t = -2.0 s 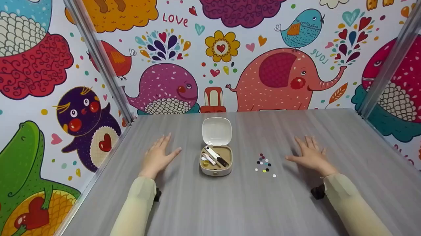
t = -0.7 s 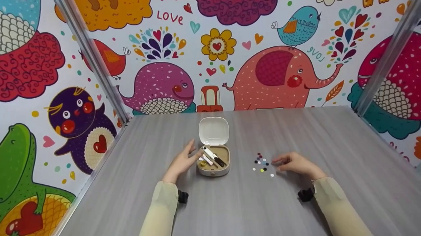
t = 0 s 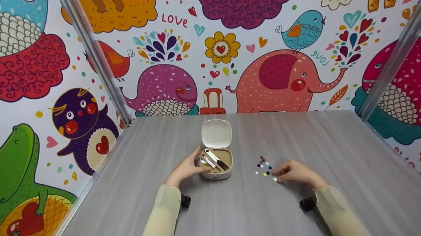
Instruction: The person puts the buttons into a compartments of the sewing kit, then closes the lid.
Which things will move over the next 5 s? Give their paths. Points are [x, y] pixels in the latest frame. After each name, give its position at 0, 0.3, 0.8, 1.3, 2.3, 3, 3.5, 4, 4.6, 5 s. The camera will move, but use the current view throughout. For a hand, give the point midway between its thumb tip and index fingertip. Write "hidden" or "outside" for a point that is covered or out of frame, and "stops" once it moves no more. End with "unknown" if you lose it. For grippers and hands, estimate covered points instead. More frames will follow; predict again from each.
white button: [275, 179] [275, 179] [275, 179] [275, 179] [276, 179] [277, 178] [276, 176] [276, 173] [270, 169] [262, 166]
right hand: [274, 180] [274, 181] [275, 182] [275, 182] [276, 182] [277, 180] [276, 178] [276, 174] [271, 170] [263, 168]

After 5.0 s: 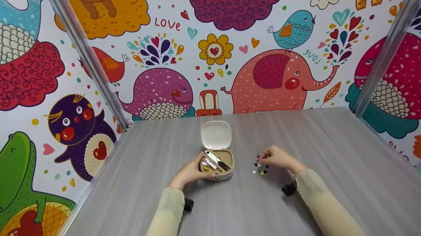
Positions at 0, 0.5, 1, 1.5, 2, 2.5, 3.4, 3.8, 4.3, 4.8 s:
white button: [259, 165] [255, 164] [250, 161] [246, 161] [239, 160] [236, 160] [231, 162] stops
right hand: [260, 166] [256, 165] [251, 162] [246, 162] [240, 162] [235, 163] [230, 164] [229, 164] [228, 164] [234, 162]

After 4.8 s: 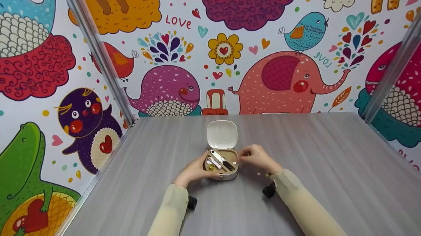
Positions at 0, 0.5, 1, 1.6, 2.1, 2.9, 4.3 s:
right hand: [239, 162] [261, 165] [272, 169] [271, 172] stops

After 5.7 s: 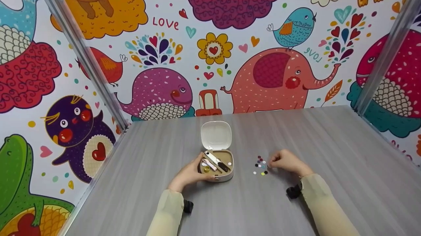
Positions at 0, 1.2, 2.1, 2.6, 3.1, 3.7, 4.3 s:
black button: [269, 166] [266, 156] [258, 156] [253, 155] [247, 155] [242, 157] [237, 158]
right hand: [271, 169] [267, 159] [260, 158] [254, 158] [248, 158] [243, 159] [239, 161]

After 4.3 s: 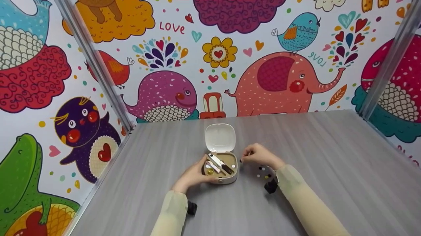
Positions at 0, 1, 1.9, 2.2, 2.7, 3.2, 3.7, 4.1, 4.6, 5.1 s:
black button: [241, 161] [233, 163] stops
right hand: [242, 164] [233, 165] [231, 166] [230, 167] [231, 165] [250, 161] [268, 165] stops

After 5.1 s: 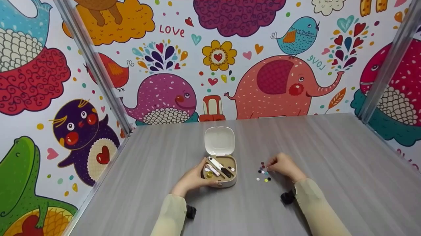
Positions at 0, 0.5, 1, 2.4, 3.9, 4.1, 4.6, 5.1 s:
pale pinkish-white button: [266, 168] [268, 168] [268, 165] [253, 166] [234, 164] stops
right hand: [268, 172] [269, 171] [269, 165] [253, 167] [233, 167] [232, 168] [231, 168] [237, 165]

